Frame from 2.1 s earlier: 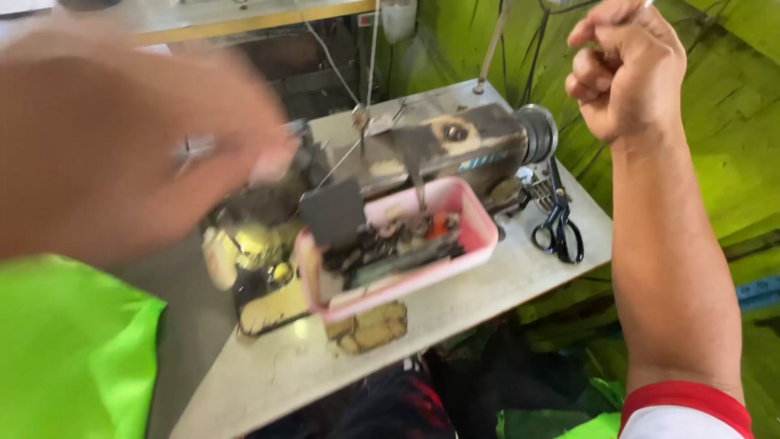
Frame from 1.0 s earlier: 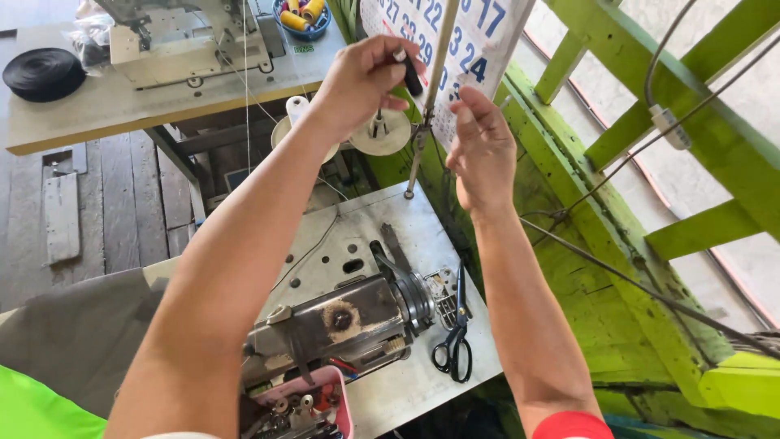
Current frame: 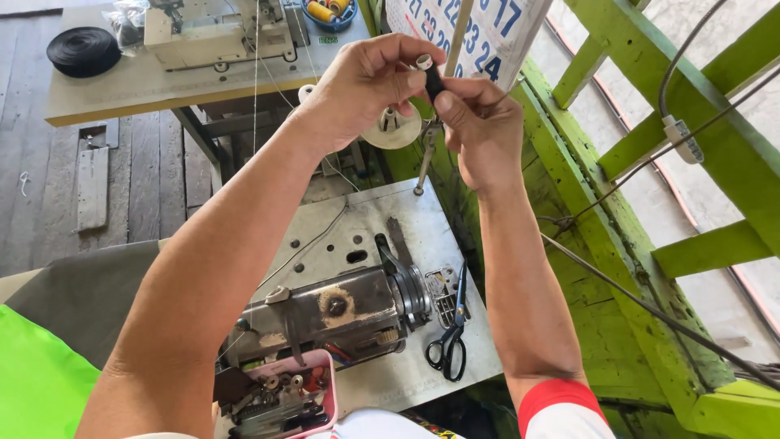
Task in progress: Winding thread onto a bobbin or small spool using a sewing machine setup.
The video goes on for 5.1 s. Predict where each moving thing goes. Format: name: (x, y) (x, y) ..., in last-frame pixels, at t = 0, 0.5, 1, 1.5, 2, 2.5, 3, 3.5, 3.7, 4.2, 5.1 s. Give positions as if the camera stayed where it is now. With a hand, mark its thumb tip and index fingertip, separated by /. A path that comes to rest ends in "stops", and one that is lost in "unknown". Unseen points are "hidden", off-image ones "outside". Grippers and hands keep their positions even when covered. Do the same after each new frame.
small black thread spool: (431, 78) (405, 111) (405, 103) (394, 122) (394, 121) (390, 137) (381, 158) (399, 160) (400, 170) (385, 166) (381, 175)
thin metal tool: (502, 98) (486, 108) (464, 116) (462, 134) (460, 153) (454, 156) (457, 160) (454, 154) (449, 150) (431, 173) hidden
left hand: (425, 80)/(440, 55) (394, 88)/(406, 84) (395, 101)/(404, 78) (386, 111)/(394, 96) (375, 114)/(384, 91) (377, 141)/(382, 120) (371, 154)/(376, 127) (371, 157)/(384, 151) (390, 173)/(394, 164) (382, 177)/(378, 136) (383, 192)/(379, 144)
right hand: (438, 101)/(443, 83) (445, 91)/(440, 114) (403, 119)/(410, 100) (403, 114)/(409, 130) (405, 144)/(412, 125) (398, 146)/(406, 135) (406, 148)/(409, 150) (413, 148)/(414, 157) (406, 145)/(414, 163) (400, 170)/(393, 151) (402, 186)/(391, 188)

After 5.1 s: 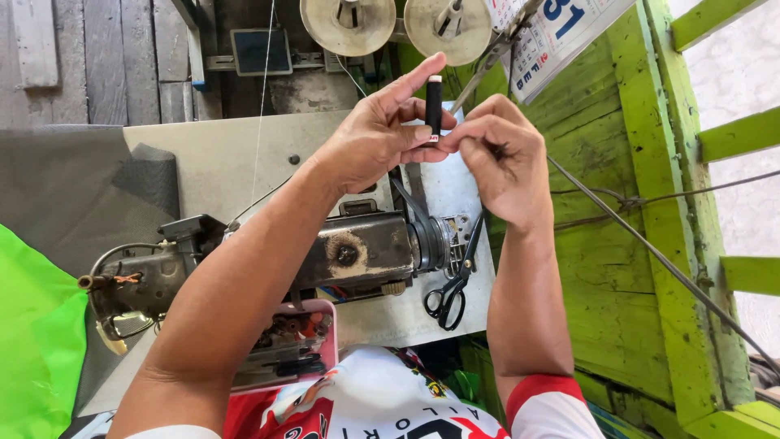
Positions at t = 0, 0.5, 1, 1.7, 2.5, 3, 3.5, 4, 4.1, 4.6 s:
small black thread spool: (434, 109) (443, 115) (443, 127) (437, 128) (433, 128) (437, 121) (414, 120) (424, 103) (422, 101) (412, 97)
thin metal tool: hidden hidden (535, 109) (536, 105) (537, 101) (533, 102) (529, 103) (525, 104) (517, 114) hidden
left hand: (432, 134)/(439, 61) (444, 146)/(456, 70) (438, 152)/(466, 71) (426, 155)/(459, 72) (418, 148)/(458, 91) (435, 136)/(461, 118) (419, 139)/(437, 113) (415, 102)/(444, 78) (413, 101)/(443, 81) (407, 91)/(435, 51)
right hand: (465, 134)/(450, 133) (460, 107)/(455, 103) (485, 116)/(481, 120) (466, 119)/(464, 121) (471, 94)/(469, 87) (456, 119)/(455, 97) (441, 103)/(439, 108) (480, 80)/(471, 84) (462, 96)/(457, 77) (430, 132)/(425, 112)

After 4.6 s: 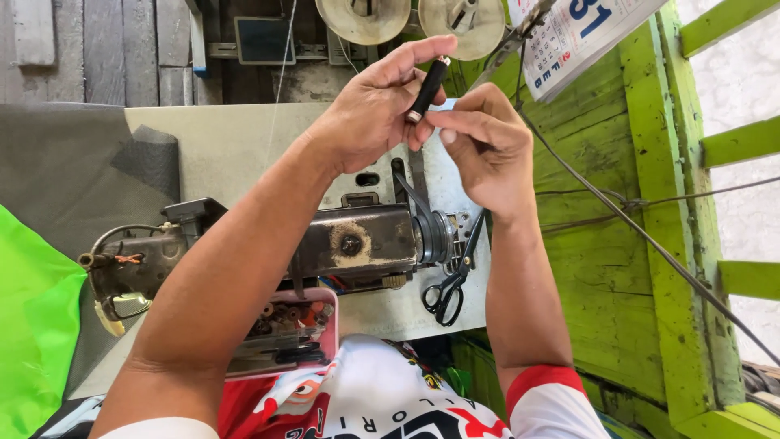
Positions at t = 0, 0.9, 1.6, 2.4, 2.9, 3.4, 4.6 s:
small black thread spool: (428, 89) (417, 99) (422, 116) (409, 128) (412, 140) (416, 142) (408, 137)
thin metal tool: hidden hidden (500, 152) hidden hidden (451, 150) (466, 140)
left hand: (423, 82)/(453, 44) (402, 85)/(409, 64) (401, 115)/(402, 101) (406, 126)/(407, 79) (414, 137)/(420, 91) (416, 140)/(430, 91) (401, 155)/(435, 83)
right hand: (445, 124)/(442, 103) (423, 127)/(435, 114) (435, 128)/(451, 117) (424, 123)/(417, 117) (430, 129)/(420, 136) (439, 138)/(439, 143) (439, 139)/(440, 138)

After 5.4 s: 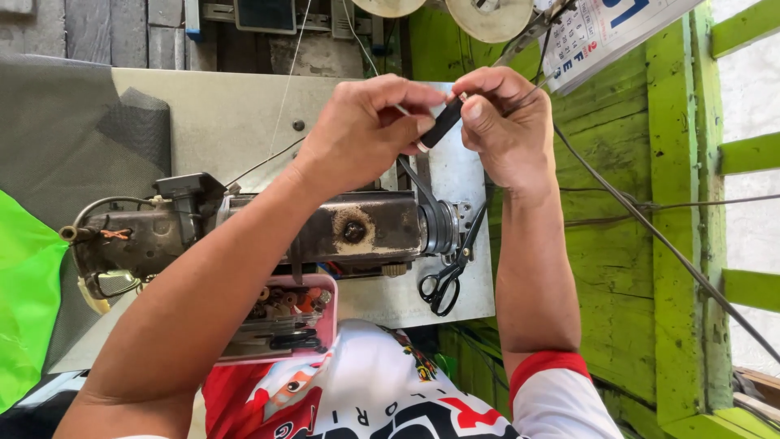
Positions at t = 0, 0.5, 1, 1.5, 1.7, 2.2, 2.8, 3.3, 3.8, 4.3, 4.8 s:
small black thread spool: (442, 123) (449, 142) (444, 151) (436, 111) (441, 110) (444, 94) (448, 89) (444, 82) (450, 79) (465, 72) (461, 64)
thin metal tool: (525, 98) (519, 91) (516, 100) (558, 94) (575, 92) (549, 91) (533, 99) (523, 103) (526, 117) (547, 129) (532, 140)
left hand: (428, 122)/(446, 100) (423, 119)/(438, 133) (421, 112)/(424, 122) (426, 128)/(427, 108) (428, 129)/(426, 102) (430, 115)/(423, 102) (416, 92)/(426, 67) (413, 77)/(417, 40) (425, 79)/(441, 63) (410, 56)/(421, 75) (434, 66)/(433, 50)
right hand: (471, 103)/(458, 95) (467, 110)/(445, 108) (469, 117)/(446, 117) (460, 103)/(453, 95) (510, 82)/(494, 72) (483, 91)/(478, 77) (459, 107)/(469, 83) (467, 97)/(467, 81) (454, 106)/(473, 79) (472, 101)/(489, 80) (464, 100)/(486, 78)

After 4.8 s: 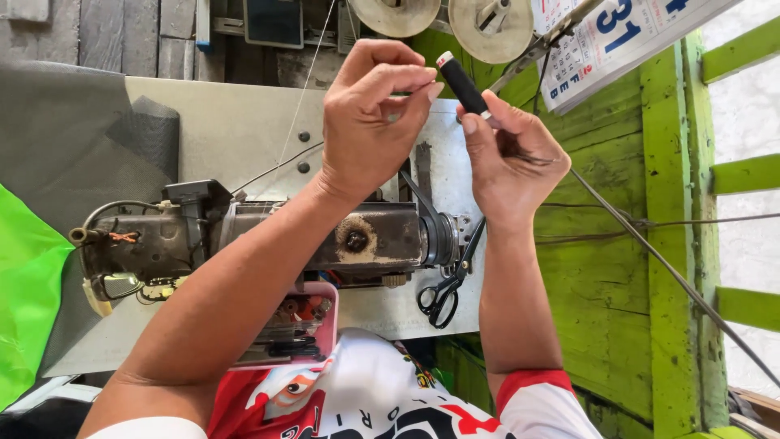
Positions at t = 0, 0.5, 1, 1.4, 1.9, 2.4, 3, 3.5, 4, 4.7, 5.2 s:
small black thread spool: (463, 85) (452, 88) (443, 96) (455, 98) (448, 100) (428, 114) (429, 118) (424, 118) (425, 112) (438, 106) (442, 104)
thin metal tool: (530, 159) (506, 171) (512, 167) (517, 164) (520, 162) (441, 141) (444, 124) (441, 124) (441, 120) (450, 110) (454, 102)
left hand: (437, 87)/(437, 73) (433, 92)/(440, 88) (410, 100)/(416, 108) (390, 79)/(392, 89) (435, 90)/(445, 57) (422, 93)/(439, 69) (426, 98)/(440, 77) (422, 98)/(436, 77) (420, 88)/(429, 73) (423, 128)/(453, 42) (439, 122)/(460, 57)
right hand: (466, 119)/(487, 99) (448, 125)/(471, 108) (442, 128)/(461, 114) (462, 127)/(475, 113) (452, 136)/(458, 122) (453, 148)/(447, 127) (458, 137)/(453, 122) (456, 136)/(447, 123) (447, 128)/(445, 113) (455, 127)/(456, 113) (461, 121)/(460, 109)

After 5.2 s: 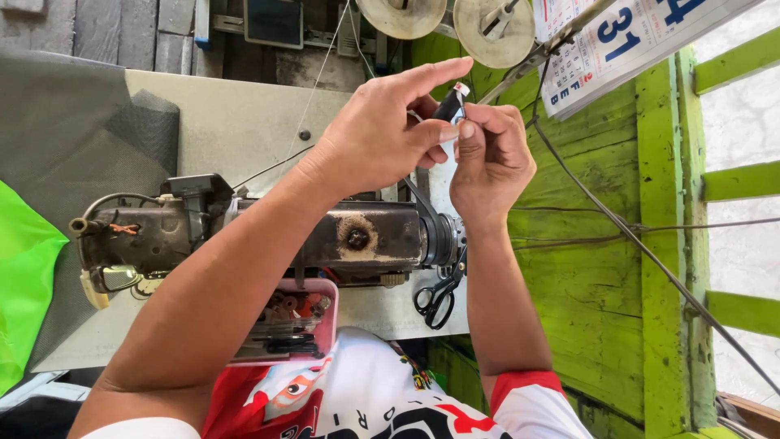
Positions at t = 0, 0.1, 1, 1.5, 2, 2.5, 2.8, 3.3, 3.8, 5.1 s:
small black thread spool: (448, 107) (443, 107) (436, 111) (464, 99) (467, 96) (467, 97) (471, 94) (468, 94) (472, 85) (451, 4)
thin metal tool: (461, 105) (457, 111) (501, 93) (520, 65) (537, 60) (542, 63) (542, 76) (545, 99) (552, 93) (539, 28)
left hand: (445, 124)/(467, 61) (440, 121)/(463, 63) (435, 99)/(455, 102) (450, 109)/(458, 97) (450, 123)/(454, 102) (457, 117)/(455, 97) (455, 100)/(459, 90) (439, 93)/(440, 96) (446, 89)/(451, 64) (445, 8)/outside
right hand: (467, 124)/(466, 112) (463, 124)/(462, 112) (481, 112)/(468, 77) (483, 87)/(478, 88) (498, 72)/(494, 87) (497, 81)/(497, 85) (489, 91)/(494, 87) (494, 102)/(502, 95) (505, 95)/(509, 90) (510, 36)/(500, 20)

